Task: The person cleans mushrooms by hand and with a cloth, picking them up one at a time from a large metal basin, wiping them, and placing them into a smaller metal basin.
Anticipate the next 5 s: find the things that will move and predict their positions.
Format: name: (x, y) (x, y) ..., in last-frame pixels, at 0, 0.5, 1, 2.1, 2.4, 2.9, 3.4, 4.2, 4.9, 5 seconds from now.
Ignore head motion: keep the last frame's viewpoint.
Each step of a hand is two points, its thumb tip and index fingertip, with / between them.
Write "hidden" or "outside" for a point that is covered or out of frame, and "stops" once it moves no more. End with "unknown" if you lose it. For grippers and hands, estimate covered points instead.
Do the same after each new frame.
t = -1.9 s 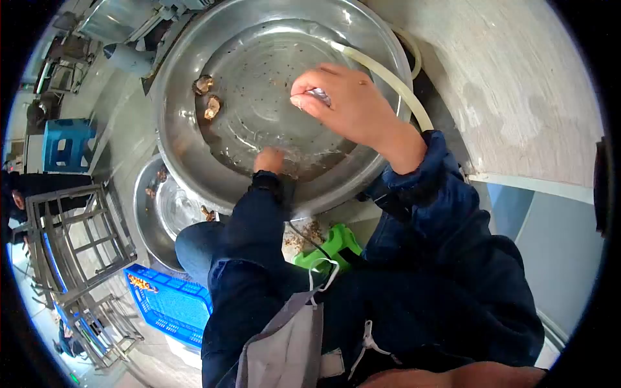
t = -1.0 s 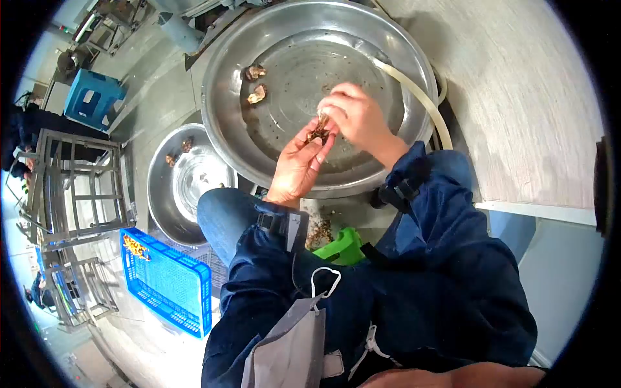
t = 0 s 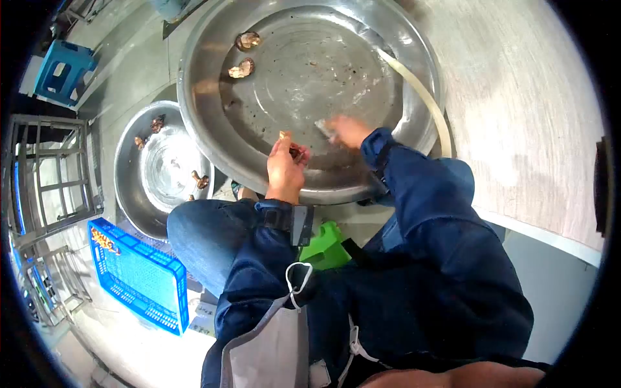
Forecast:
white cloth: (326, 129) (301, 140) (324, 135) (332, 131) (330, 128) (343, 114) (343, 119) (331, 119) (324, 135) (330, 118)
small slender brown mushroom: (289, 144) (307, 154) (321, 149) (324, 144) (324, 145) (325, 138) (320, 142) (331, 146) stops
left hand: (286, 139)/(286, 137) (299, 135)/(305, 133) (312, 130)/(323, 127) (315, 131)/(326, 134) (316, 132)/(328, 134) (315, 129)/(327, 133) (308, 125)/(321, 125) (321, 131)/(332, 133) (317, 131)/(331, 134) (324, 135)/(338, 137)
right hand: (333, 132)/(331, 126) (308, 142)/(305, 135) (329, 134)/(326, 120) (335, 131)/(330, 120) (335, 126)/(332, 115) (344, 115)/(341, 104) (345, 110)/(337, 100) (333, 121)/(330, 114) (332, 129)/(324, 124) (337, 115)/(330, 116)

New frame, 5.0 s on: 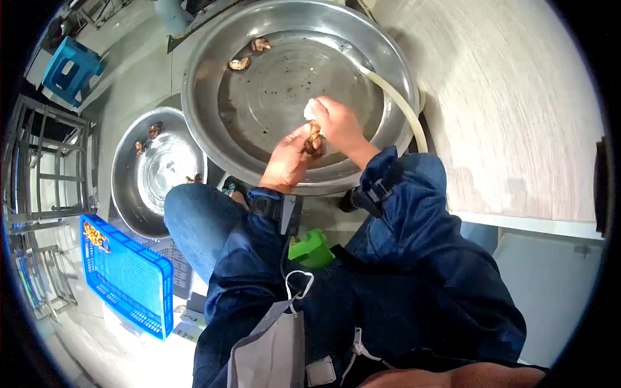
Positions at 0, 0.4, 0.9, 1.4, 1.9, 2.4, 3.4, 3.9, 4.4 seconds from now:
white cloth: (310, 110) (308, 121) (320, 106) (318, 112) (307, 131) (312, 124) (316, 124) (323, 114) (315, 121)
small slender brown mushroom: (312, 138) (307, 142) (296, 125) (306, 129) (289, 123) (297, 122) (288, 114) (295, 110) (295, 112)
left hand: (305, 125)/(318, 127) (304, 126)/(315, 124) (290, 121)/(300, 119) (299, 124)/(305, 125) (292, 119)/(298, 118) (302, 120)/(304, 117) (290, 113)/(291, 105) stops
right hand: (315, 105)/(310, 109) (313, 112)/(309, 108) (313, 120)/(312, 94) (318, 103)/(306, 110) (311, 119)/(302, 109) (315, 115)/(311, 108) (314, 109)/(311, 102) (317, 105)/(315, 99) (315, 104)/(315, 98)

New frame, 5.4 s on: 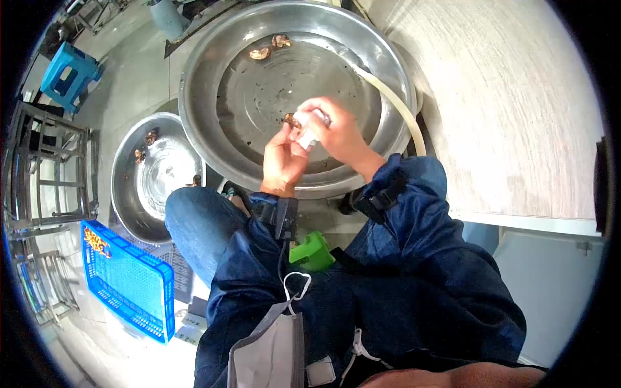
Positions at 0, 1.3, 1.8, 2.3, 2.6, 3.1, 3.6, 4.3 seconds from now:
white cloth: (310, 128) (352, 87) (364, 83) (349, 90) (341, 97) (358, 97) (353, 94) (307, 119)
small slender brown mushroom: (293, 121) (269, 128) (286, 104) (151, 170) hidden hidden hidden hidden
large brown mushroom: (259, 53) (259, 53) (259, 53) (259, 53) (259, 53) (278, 65) (309, 125) (292, 141)
left hand: (283, 124)/(292, 117) (271, 137)/(268, 130) (284, 94)/(289, 95) (147, 162)/(143, 159) (169, 89)/(163, 80) (282, 69)/(281, 60) (328, 133)/(324, 112) (267, 114)/(305, 123)
right hand: (309, 116)/(307, 110) (353, 90)/(347, 78) (364, 86)/(359, 74) (351, 94)/(344, 82) (348, 105)/(340, 91) (375, 113)/(365, 97) (355, 107)/(350, 82) (308, 125)/(308, 112)

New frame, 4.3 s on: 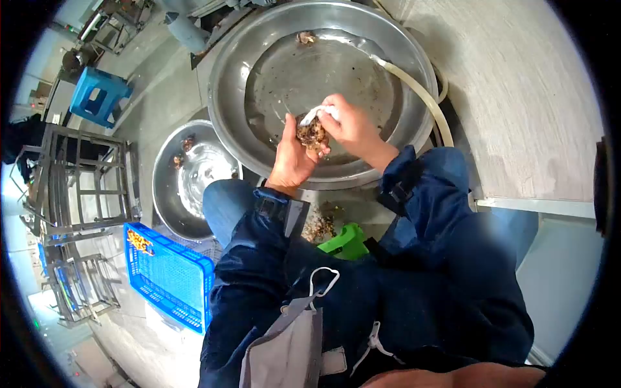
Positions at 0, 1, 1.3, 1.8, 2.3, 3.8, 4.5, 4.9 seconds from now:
white cloth: (320, 113) (320, 102) (318, 107) (312, 111) (319, 121) (305, 110) (316, 99) (299, 109)
large brown mushroom: (311, 135) (310, 118) (310, 121) (311, 121) (313, 127) (317, 128) (318, 118) (315, 125)
left hand: (284, 113)/(320, 117) (287, 107)/(318, 111) (287, 107)/(316, 110) (288, 107)/(319, 114) (289, 107)/(320, 114) (329, 138)/(328, 120) (333, 128)/(326, 109) (297, 112)/(315, 107)
right hand: (321, 119)/(321, 107) (321, 110)/(325, 104) (323, 112)/(322, 110) (322, 123)/(317, 120) (322, 120)/(315, 112) (317, 108)/(314, 105) (323, 97)/(317, 96) (312, 106)/(309, 99)

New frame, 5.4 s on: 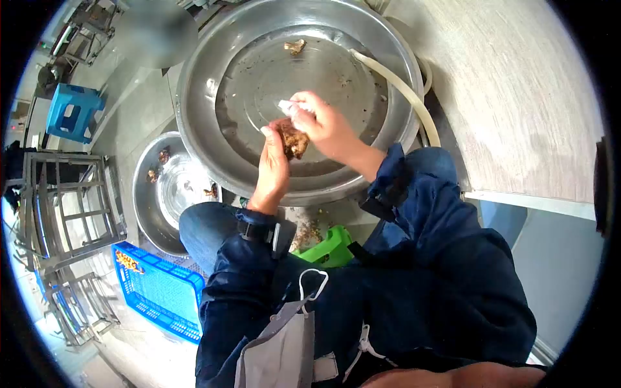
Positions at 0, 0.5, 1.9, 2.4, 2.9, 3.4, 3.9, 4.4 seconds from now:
white cloth: (291, 108) (277, 137) (300, 104) (374, 72) (334, 84) (280, 137) (293, 126) (305, 122)
large brown mushroom: (292, 139) (282, 152) (300, 145) (290, 130) (306, 121) (282, 150) (286, 146) (286, 135)
left hand: (266, 127)/(293, 118) (258, 123)/(278, 119) (283, 120)/(304, 130) (292, 134)/(290, 128) (290, 99)/(309, 99) (263, 123)/(279, 113) (268, 123)/(284, 115) (264, 119)/(277, 103)
right hand: (292, 114)/(288, 106) (286, 127)/(279, 119) (305, 102)/(303, 97) (363, 73)/(362, 67) (330, 88)/(325, 83) (287, 144)/(280, 134) (291, 131)/(288, 125) (295, 128)/(297, 122)

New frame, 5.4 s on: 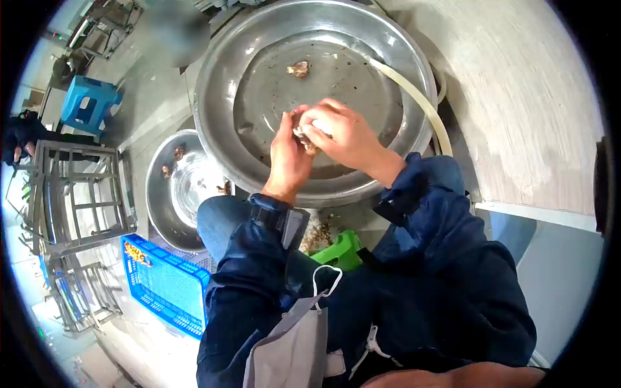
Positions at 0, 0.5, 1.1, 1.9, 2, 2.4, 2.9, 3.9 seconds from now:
white cloth: (310, 129) (306, 142) (312, 140) (312, 134) (309, 133) (314, 124) (294, 142) (317, 124)
large brown mushroom: (304, 136) (300, 127) (311, 144) (288, 124) (292, 124) (296, 127) (303, 148) (291, 122)
left hand: (283, 114)/(304, 108) (280, 112)/(303, 105) (288, 112)/(311, 107) (262, 109)/(288, 98) (264, 109)/(293, 98) (267, 111)/(296, 107) (287, 113)/(302, 118) (263, 109)/(292, 96)
right hand: (309, 134)/(308, 132) (316, 132)/(316, 132) (313, 136)/(311, 135) (312, 136)/(312, 133) (311, 133)/(311, 131) (312, 129)/(311, 123) (303, 132)/(302, 129) (316, 122)/(314, 121)

